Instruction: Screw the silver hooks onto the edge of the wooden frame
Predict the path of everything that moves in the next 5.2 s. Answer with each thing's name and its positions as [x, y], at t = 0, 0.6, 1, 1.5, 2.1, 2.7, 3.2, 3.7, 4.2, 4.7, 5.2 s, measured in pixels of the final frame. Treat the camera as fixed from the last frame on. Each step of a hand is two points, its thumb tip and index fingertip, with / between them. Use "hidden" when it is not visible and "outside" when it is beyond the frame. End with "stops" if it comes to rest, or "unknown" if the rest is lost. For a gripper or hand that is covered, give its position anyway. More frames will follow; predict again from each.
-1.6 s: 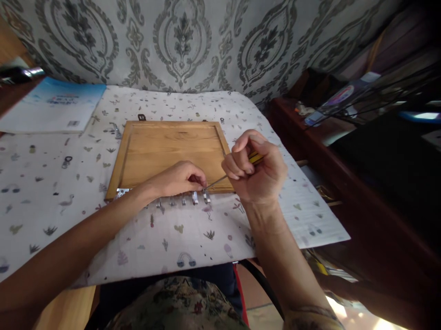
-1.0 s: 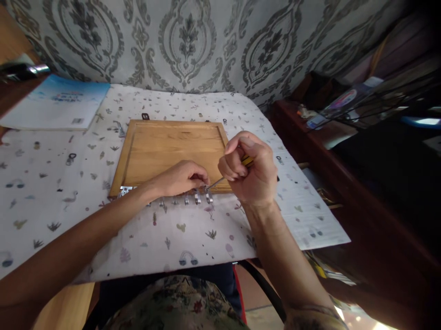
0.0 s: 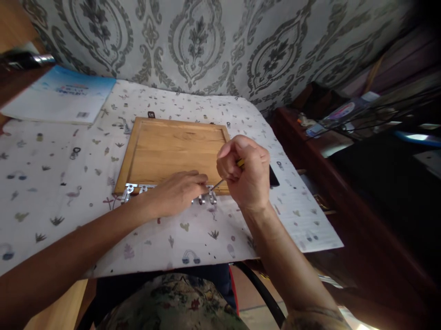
yellow and black screwdriver: [236, 167] [231, 167] [235, 172] [238, 177] [237, 178] [235, 175] [240, 170] [234, 165] [239, 167] stops
left hand: [198, 192]/[201, 200] [201, 192]/[202, 201] [204, 195]/[205, 201] [201, 192]/[205, 200] [198, 191]/[205, 200] [194, 183]/[209, 191] [241, 177]/[242, 166] [233, 168]/[250, 161] [245, 170]/[247, 170] [237, 168]/[247, 161] [241, 167]/[249, 165]
right hand: [237, 130]/[222, 157] [247, 142]/[232, 152] [232, 154]/[242, 156] [246, 167]/[246, 164] [241, 172]/[249, 167] [238, 168]/[238, 161] [239, 160]/[240, 155] [220, 183]/[214, 182] [209, 208]/[203, 189] [208, 208]/[204, 187] [208, 207]/[207, 185]

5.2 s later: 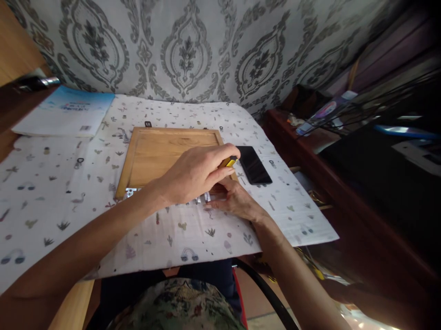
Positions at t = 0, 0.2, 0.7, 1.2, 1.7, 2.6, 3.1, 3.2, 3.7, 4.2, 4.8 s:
left hand: [227, 166]/[235, 164] [230, 169]/[231, 167] [229, 163]/[238, 164] [272, 150]/[238, 164] [240, 171]/[242, 173] [219, 171]/[220, 178] [234, 174]/[223, 172] [231, 170]/[226, 174] [229, 171]/[217, 171] [221, 171]/[224, 173] [226, 169]/[232, 177]

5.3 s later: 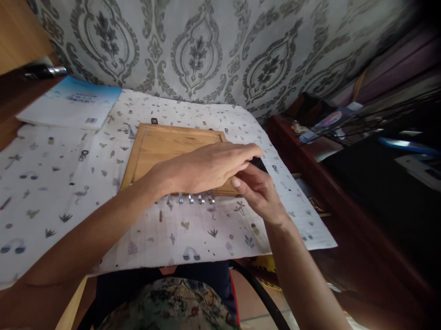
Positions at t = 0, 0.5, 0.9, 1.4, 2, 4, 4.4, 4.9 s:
left hand: [240, 168]/[254, 174] [199, 177]/[208, 183] [194, 189]/[204, 194] [195, 190]/[201, 194] [194, 191]/[199, 194] [198, 193]/[199, 197] [192, 191]/[199, 195] unknown
right hand: [229, 180]/[218, 172] [222, 175]/[217, 168] [227, 170]/[224, 151] [227, 165]/[226, 157] [234, 140]/[224, 150] [229, 145]/[238, 172] [242, 131]/[235, 170] [237, 153]/[214, 160]

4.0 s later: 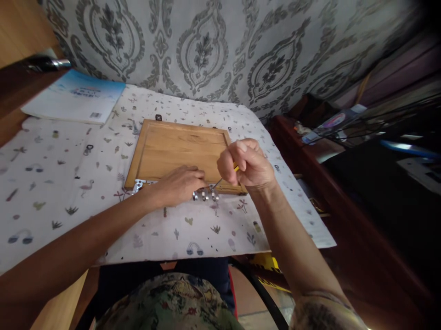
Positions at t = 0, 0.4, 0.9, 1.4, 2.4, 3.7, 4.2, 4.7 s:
yellow and black screwdriver: [232, 171] [231, 172] [231, 169] [230, 169] [240, 165] [254, 166] [251, 164] [245, 161]
right hand: [240, 141]/[246, 169] [254, 128]/[243, 166] [247, 149]/[222, 157] [245, 154]/[218, 162] [213, 197]/[218, 203] [215, 197]/[222, 206] [214, 197]/[219, 204] [214, 197]/[218, 204]

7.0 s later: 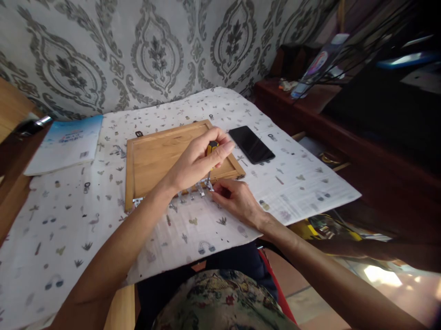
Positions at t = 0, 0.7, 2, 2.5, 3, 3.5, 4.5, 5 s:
left hand: [236, 142]/[225, 153] [239, 128]/[232, 144] [220, 112]/[219, 143] [225, 111]/[221, 144] [244, 122]/[222, 161] [239, 124]/[230, 143] [235, 119]/[226, 153] [234, 119]/[223, 147]

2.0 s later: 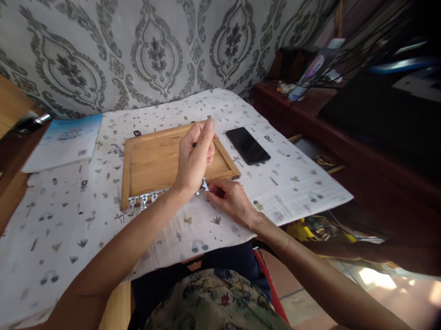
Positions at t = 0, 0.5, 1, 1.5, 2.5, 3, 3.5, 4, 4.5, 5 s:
yellow and black screwdriver: [198, 154] [201, 155] [205, 155] [208, 153] [202, 154] [204, 152] [206, 167] [203, 153] [204, 168] [208, 157]
left hand: [213, 114]/[213, 143] [217, 112]/[214, 144] [236, 124]/[216, 161] [232, 125]/[224, 143] [228, 120]/[220, 153] [227, 120]/[217, 147] [250, 132]/[225, 161] [229, 118]/[219, 147] [248, 134]/[226, 158] [251, 128]/[228, 158]

